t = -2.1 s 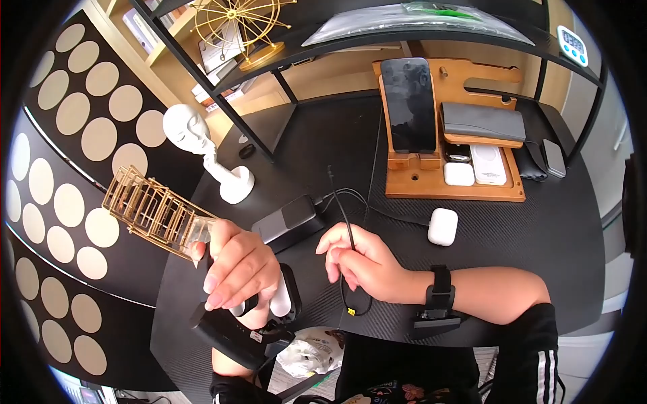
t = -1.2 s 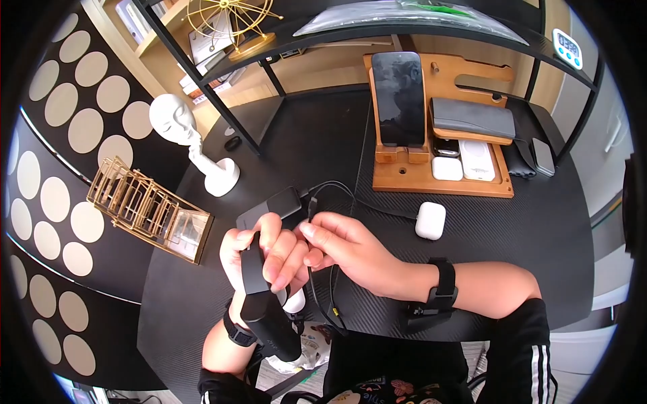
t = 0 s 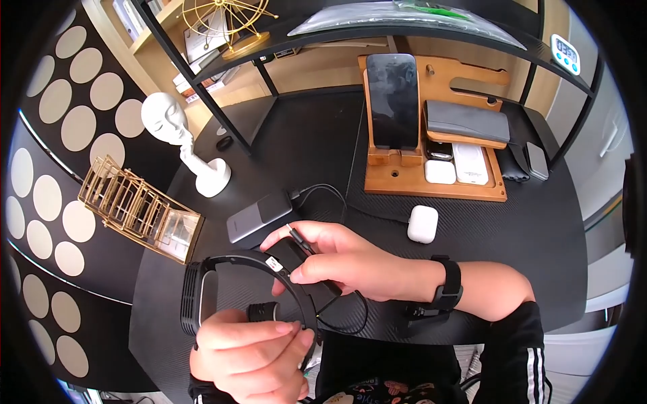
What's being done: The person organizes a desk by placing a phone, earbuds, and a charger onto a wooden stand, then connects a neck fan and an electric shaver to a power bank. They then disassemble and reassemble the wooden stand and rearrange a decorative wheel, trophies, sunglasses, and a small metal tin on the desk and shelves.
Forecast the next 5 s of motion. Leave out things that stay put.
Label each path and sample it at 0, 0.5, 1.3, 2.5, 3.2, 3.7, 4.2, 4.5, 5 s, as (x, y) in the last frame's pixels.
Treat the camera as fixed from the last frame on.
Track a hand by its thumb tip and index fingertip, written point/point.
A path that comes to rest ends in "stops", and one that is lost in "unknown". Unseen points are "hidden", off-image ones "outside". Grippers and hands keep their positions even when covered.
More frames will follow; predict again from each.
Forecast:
black neck fan: (258, 288) (261, 302) (265, 304) (274, 298) stops
black charging cable with yellow tag: (339, 329) (339, 328) (342, 323) (299, 240) (311, 307) (308, 306) stops
left hand: (324, 390)/(290, 365) (324, 385)/(314, 373) (329, 382)/(321, 372) (352, 360)/(336, 362) (349, 360)/(338, 361) (349, 360)/(339, 358) (350, 359)/(338, 361) stops
right hand: (294, 275)/(265, 250) (299, 287)/(267, 263) (298, 285)/(274, 268) (308, 303)/(264, 266) (310, 294)/(281, 269) (310, 297)/(276, 269) (310, 297)/(276, 269) (307, 296)/(279, 271) (308, 292)/(286, 270)

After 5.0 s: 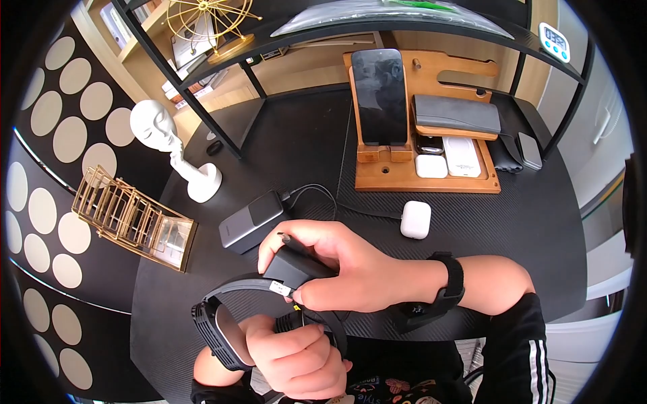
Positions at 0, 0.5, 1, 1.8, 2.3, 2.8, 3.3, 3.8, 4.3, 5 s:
black neck fan: (267, 301) (267, 279) (270, 279) (214, 248) (226, 232) (233, 233) (234, 229) (226, 243) (223, 258) (239, 260)
black charging cable with yellow tag: (297, 307) (297, 218) (293, 224) (323, 315) (342, 314) (350, 312) (354, 312) (349, 313) (280, 270) (285, 261)
left hand: (347, 358)/(331, 363) (325, 309)/(332, 337) (312, 307)/(332, 326) (236, 258)/(194, 237) (199, 232)/(205, 216) (209, 230)/(213, 211) (205, 225)/(211, 215) (204, 237)/(210, 230) (211, 265)/(193, 234) (265, 267)/(215, 269)
right hand: (299, 294)/(275, 272) (298, 269)/(273, 247) (294, 249)/(268, 249) (326, 166)/(293, 188) (291, 230)/(297, 240) (295, 252)/(312, 251) (294, 249)/(305, 239) (297, 261)/(313, 250) (297, 277)/(309, 264) (308, 277)/(319, 265)

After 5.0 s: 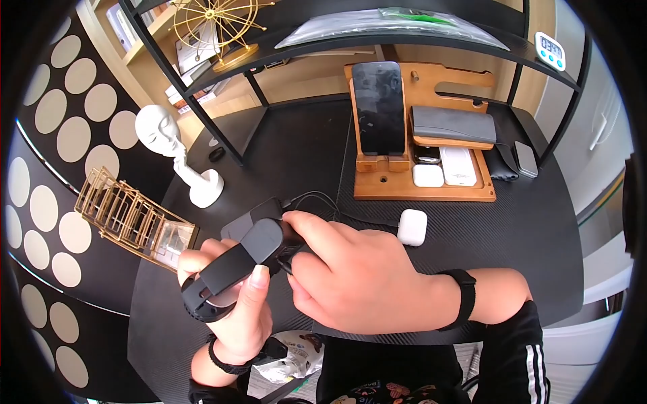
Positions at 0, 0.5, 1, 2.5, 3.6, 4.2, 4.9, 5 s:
black neck fan: (243, 263) (247, 255) (252, 253) (241, 202) (308, 291) (301, 293) (288, 295) (282, 297)
black charging cable with yellow tag: (286, 265) hidden hidden (411, 275) hidden (380, 350) (363, 363) (357, 366)
left hand: (268, 269)/(220, 270) (264, 254)/(232, 255) (273, 256)/(238, 256) (225, 254)/(203, 216) (249, 284)/(246, 288) (240, 246)/(230, 268) (235, 237)/(226, 257) unknown
right hand: (308, 280)/(318, 269) (309, 277)/(318, 263) (310, 276)/(318, 262) (302, 210)/(285, 210) (323, 237)/(333, 223) (320, 252)/(324, 270) (303, 302)/(308, 321) (304, 300)/(310, 321)

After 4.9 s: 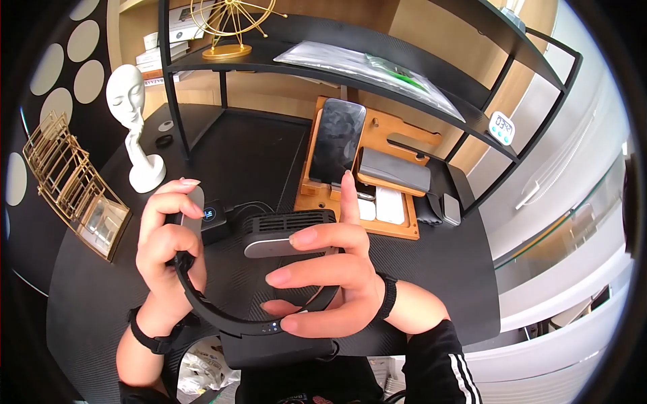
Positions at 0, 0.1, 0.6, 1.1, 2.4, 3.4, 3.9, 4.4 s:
black neck fan: (259, 293) (258, 293) (259, 291) (260, 291) (260, 290) (262, 288) (283, 274) (312, 291)
black charging cable with yellow tag: (332, 353) (331, 353) (330, 353) (331, 353) (327, 355) (326, 355) (324, 340) (310, 325)
right hand: (276, 300)/(288, 315) (277, 297)/(290, 315) (277, 292)/(288, 312) (277, 291)/(286, 317) (277, 290)/(286, 311) (279, 288)/(284, 307) (289, 281)/(300, 245) (308, 269)/(300, 237)

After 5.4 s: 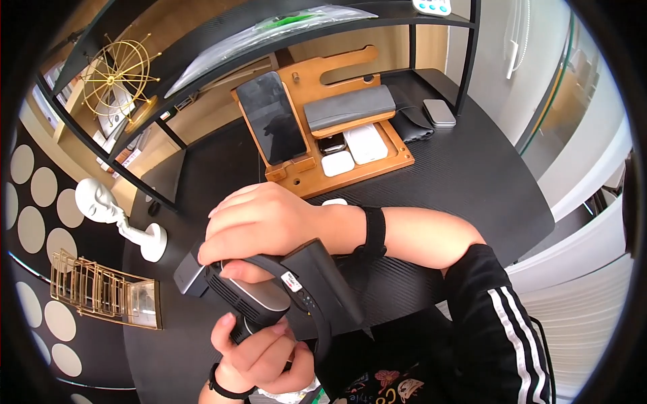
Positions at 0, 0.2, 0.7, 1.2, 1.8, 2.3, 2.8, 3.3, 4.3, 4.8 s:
black neck fan: (283, 293) (280, 290) (200, 251) (197, 253) (207, 249) (150, 235) (198, 196) (219, 234) (220, 233) (245, 256)
black charging cable with yellow tag: (309, 313) (311, 312) (297, 315) (300, 316) (288, 309) (167, 296) (205, 216) (358, 208) (321, 206) (251, 193)
gray and black power bank: (194, 273) (194, 273) (194, 273) (194, 273) (194, 273) (194, 273) (194, 273) (194, 273) (179, 215) (179, 192)
white earbuds case: (335, 203) (335, 203) (335, 203) (335, 203) (335, 203) (335, 203) (335, 203) (335, 203) (270, 189) (253, 185)
left hand: (282, 338)/(300, 356) (292, 342)/(299, 351) (150, 273)/(156, 256) (151, 269)/(154, 255) (171, 253)/(180, 241) (131, 242)/(135, 232) (179, 190)/(181, 189) (198, 243)/(179, 231) (191, 232)/(168, 204) (193, 197)/(173, 189)
right hand: (229, 277)/(212, 259) (225, 267)/(218, 255) (209, 251)/(212, 256) (207, 254)/(191, 235) (213, 256)/(227, 250) (234, 219)/(253, 235) (237, 252)/(261, 264) (221, 227)/(225, 209) (219, 225)/(213, 194) (230, 252)/(234, 230)

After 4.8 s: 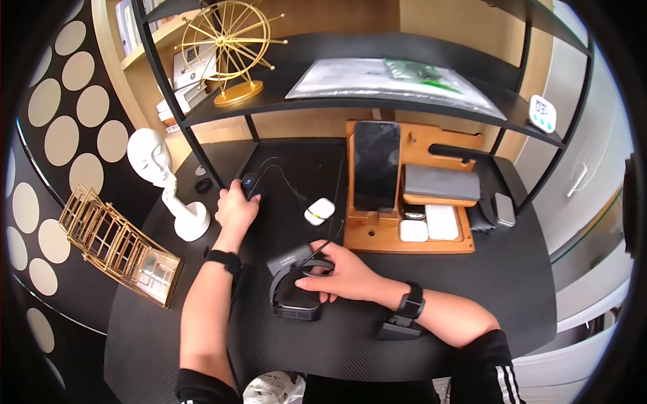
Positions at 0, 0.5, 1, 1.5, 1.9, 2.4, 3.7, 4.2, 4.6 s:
black neck fan: (298, 283) (303, 258) (293, 248) (285, 230) stops
black charging cable with yellow tag: (329, 227) (319, 213) stops
gray and black power bank: (246, 189) (249, 194) (249, 194) (249, 194) (250, 197) (255, 198) (255, 204) stops
white earbuds case: (319, 211) (326, 194) stops
left hand: (258, 200)/(239, 182) (260, 236)/(252, 209) (276, 272)/(276, 249) (253, 231)/(249, 203) (243, 226)/(237, 202) (249, 235)/(246, 210) (444, 296)/(435, 297) (439, 282)/(438, 289) (441, 271)/(439, 282)
right hand: (300, 283)/(303, 259) (310, 264)/(321, 234) (310, 273)/(313, 230) (315, 267)/(310, 248) (315, 270)/(312, 258) (315, 273)/(311, 267) (438, 304)/(435, 305) (443, 296)/(438, 301) (439, 287)/(437, 295)

